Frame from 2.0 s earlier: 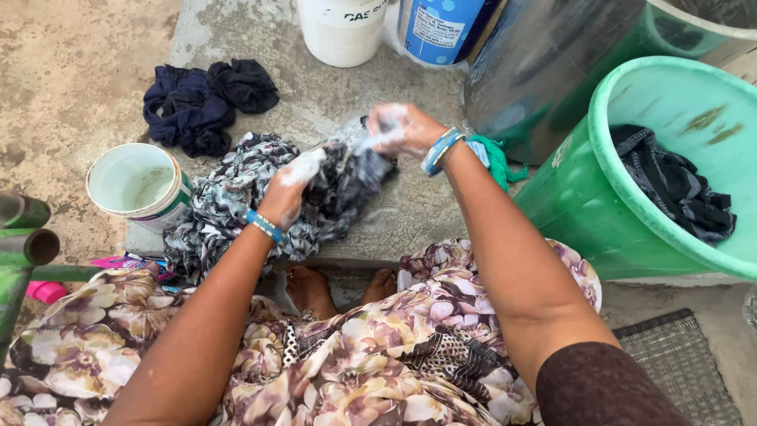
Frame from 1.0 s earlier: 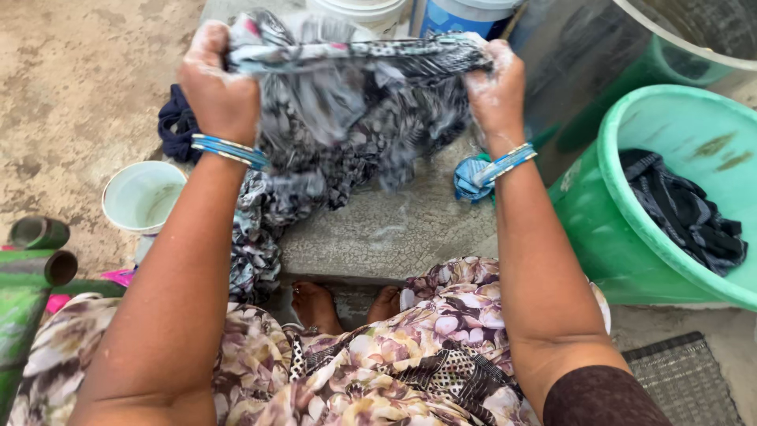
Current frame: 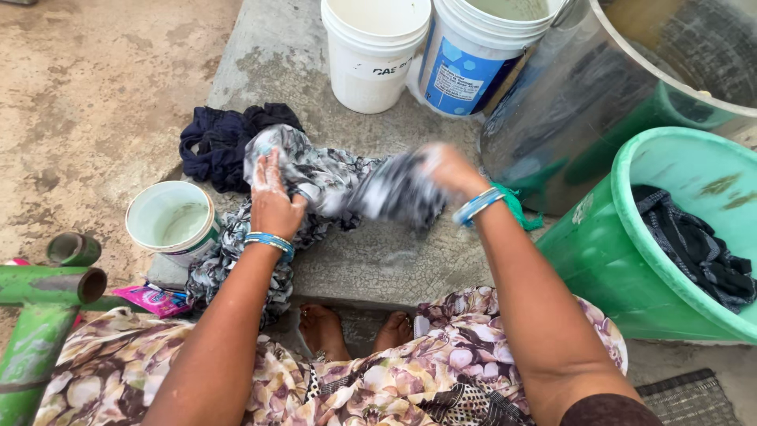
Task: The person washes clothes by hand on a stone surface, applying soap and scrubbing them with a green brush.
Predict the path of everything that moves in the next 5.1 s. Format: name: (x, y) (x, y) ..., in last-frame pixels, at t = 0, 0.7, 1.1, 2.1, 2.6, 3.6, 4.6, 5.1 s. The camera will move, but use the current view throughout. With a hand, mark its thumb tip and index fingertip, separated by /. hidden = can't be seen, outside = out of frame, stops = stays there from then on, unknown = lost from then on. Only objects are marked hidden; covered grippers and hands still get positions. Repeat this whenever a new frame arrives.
black, white and grey patterned garment: (317, 189) (328, 190) (290, 184) (338, 194) (339, 186) (352, 184) (349, 202) (350, 226)
left hand: (301, 195)/(269, 148) (291, 217)/(293, 205) (208, 130)/(200, 121) (301, 179)/(301, 167) (310, 187)/(301, 175) (309, 211)/(290, 179) (322, 227)/(292, 177) (337, 258)/(327, 229)
right hand: (419, 174)/(416, 162) (428, 206)/(429, 184) (380, 232)/(397, 177) (397, 166)/(410, 114) (457, 120)/(458, 117) (463, 111)/(477, 95) (463, 98)/(463, 94) (378, 232)/(356, 197)

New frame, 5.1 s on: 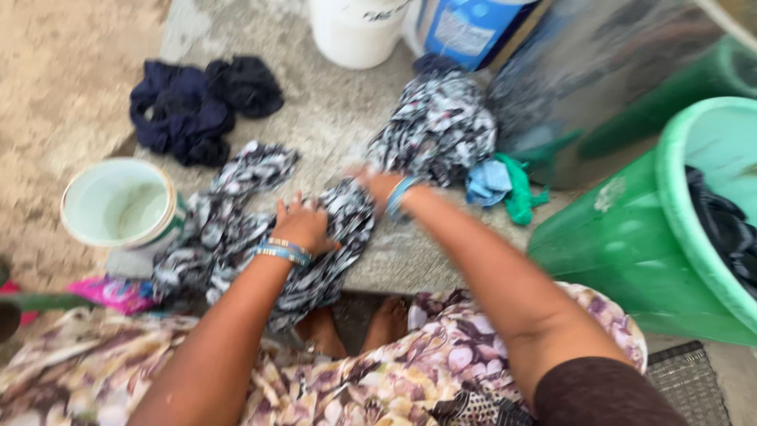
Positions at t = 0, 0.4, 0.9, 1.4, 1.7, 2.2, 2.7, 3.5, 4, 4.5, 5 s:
black, white and grey patterned garment: (349, 207) (354, 168) (337, 136) (355, 153) (372, 189) (350, 158) (347, 144) (364, 192) (369, 164) (368, 185) (362, 191)
small blue soap bar: hidden hidden hidden hidden hidden hidden hidden (488, 132) (330, 218) hidden hidden
left hand: (337, 249)/(323, 214) (335, 240)/(316, 183) (285, 205)/(270, 180) (365, 215)/(361, 214) (359, 221)/(352, 207) (289, 212)/(280, 193) (291, 203)/(286, 184) (263, 217)/(266, 206) (316, 251)/(318, 249) (318, 250)/(314, 249) (280, 194)/(291, 178)
right hand: (380, 211)/(353, 172) (411, 120)/(417, 109) (424, 143)/(424, 116) (417, 167)/(385, 139) (404, 177)/(396, 167) (487, 94)/(490, 78) (480, 172)/(493, 158) (482, 149)/(482, 130) (333, 225)/(333, 202) (481, 127)/(498, 139) (380, 197)/(381, 180)

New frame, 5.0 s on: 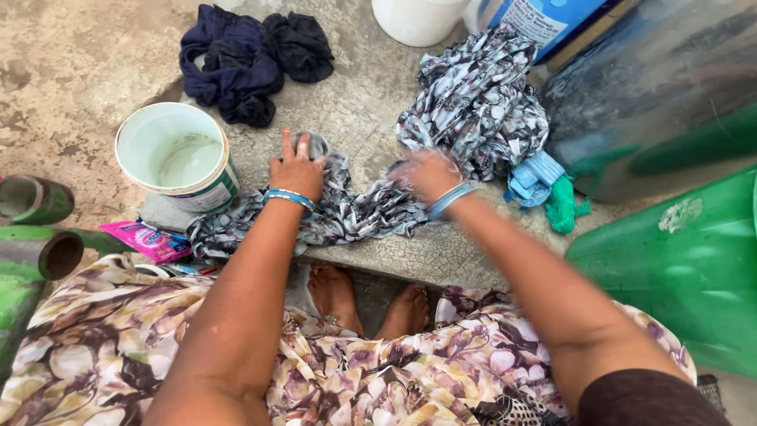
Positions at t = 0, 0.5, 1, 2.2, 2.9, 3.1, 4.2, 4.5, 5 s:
black, white and grey patterned garment: (396, 178) (402, 182) (407, 118) (426, 153) (468, 143) (468, 143) (468, 143) (468, 143) (439, 152)
green mesh scrubbing brush: (562, 204) (562, 204) (562, 204) (562, 204) (562, 204) (551, 206) (467, 197) (423, 173) (446, 159)
left hand: (312, 168)/(324, 153) (325, 179)/(324, 166) (326, 140)/(321, 118) (378, 299)/(368, 271) (383, 246)/(368, 196) (386, 232)/(375, 190) (379, 176)/(371, 160) (345, 126)/(365, 126) (374, 202)/(358, 194)
right hand: (409, 186)/(412, 169) (424, 211)/(429, 168) (494, 105)/(491, 91) (352, 218)/(346, 201) (519, 158)/(523, 155) (524, 200)/(531, 193) (452, 159)/(433, 151) (408, 154)/(404, 140) (397, 175)/(400, 131)

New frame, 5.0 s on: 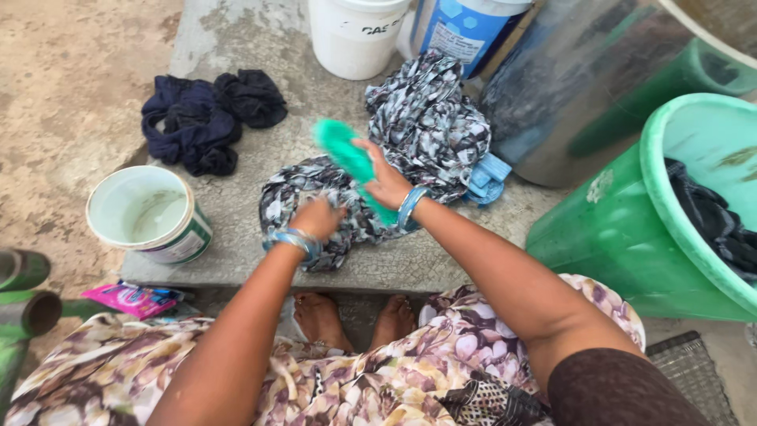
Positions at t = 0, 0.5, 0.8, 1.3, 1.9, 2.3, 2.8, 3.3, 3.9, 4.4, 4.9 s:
black, white and grey patterned garment: (390, 160) (378, 169) (389, 171) (383, 164) (381, 168) (380, 179) (382, 173) (392, 166) (383, 168) (367, 170) (380, 177)
green mesh scrubbing brush: (352, 160) (385, 159) (302, 235) (392, 179) (345, 171) (369, 158) (376, 157) (338, 151) (321, 200) (307, 203) (319, 195)
left hand: (345, 216)/(331, 213) (346, 303)/(338, 288) (347, 297)/(343, 274) (357, 268)/(349, 227) (357, 242)/(352, 241) (325, 257)/(310, 256) (279, 242)/(265, 236) (363, 253)/(354, 249) (329, 267)/(316, 263) (311, 214)/(285, 206) (289, 227)/(284, 229)
right hand: (358, 187)/(353, 147) (401, 195)/(376, 178) (345, 243)/(318, 239) (397, 188)/(407, 178) (381, 208)/(371, 186) (406, 195)/(386, 173) (399, 192)/(382, 170) (369, 199)/(359, 178) (371, 230)/(344, 210) (358, 242)/(357, 226) (368, 235)/(372, 230)

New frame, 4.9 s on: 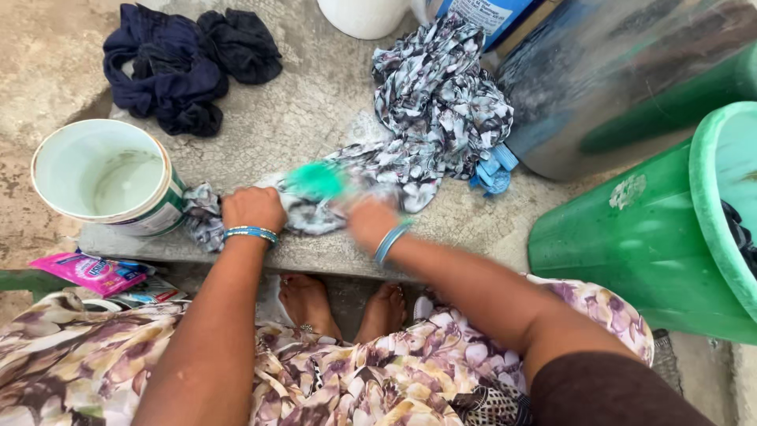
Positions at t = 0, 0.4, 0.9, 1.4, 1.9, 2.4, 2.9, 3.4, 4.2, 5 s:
black, white and grey patterned garment: (384, 160) (373, 149) (367, 145) (372, 150) (358, 154) (364, 141) (363, 151) (370, 147) (364, 160) (363, 154)
green mesh scrubbing brush: (319, 181) (301, 184) (295, 183) (367, 148) (373, 143) (303, 170) (379, 128) (382, 114) (320, 171) (286, 193)
left hand: (274, 203)/(268, 205) (268, 202)/(264, 205) (284, 203)/(259, 170) (304, 221)/(299, 219) (257, 213)/(255, 216) (257, 199)/(253, 205) (345, 235)/(315, 184) (327, 226)/(326, 220) (252, 216)/(252, 212) (247, 195)/(242, 201)
right hand: (359, 217)/(364, 211) (343, 214)/(319, 198) (341, 218)/(334, 204) (377, 177)/(375, 158) (370, 188)/(368, 189) (342, 204)/(336, 191) (390, 141)/(382, 122) (389, 148)/(385, 126) (350, 208)/(350, 202) (325, 223)/(316, 215)

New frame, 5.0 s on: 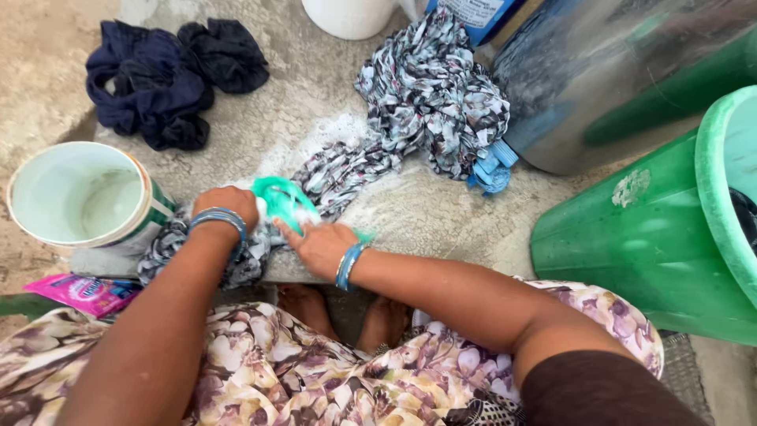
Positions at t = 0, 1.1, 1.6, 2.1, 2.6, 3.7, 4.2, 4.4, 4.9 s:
black, white and grey patterned garment: (361, 160) (358, 166) (374, 167) (371, 159) (363, 160) (369, 156) (342, 164) (357, 151) (346, 157)
green mesh scrubbing brush: (285, 201) (399, 133) (401, 127) (410, 145) (375, 143) (407, 125) (368, 159) (328, 179) (303, 207)
left hand: (244, 205)/(241, 210) (319, 225)/(302, 186) (304, 190)/(303, 194) (281, 214)/(265, 193) (280, 226)/(266, 193) (326, 224)/(339, 214) (290, 255)/(282, 249) (292, 248)/(296, 248) (288, 245)/(294, 247)
right hand: (324, 230)/(316, 222) (407, 135)/(403, 119) (406, 134)/(404, 116) (400, 179)/(394, 165) (386, 177)/(358, 165) (409, 127)/(418, 114) (368, 179)/(369, 177) (352, 216)/(345, 207) (329, 236)/(323, 227)

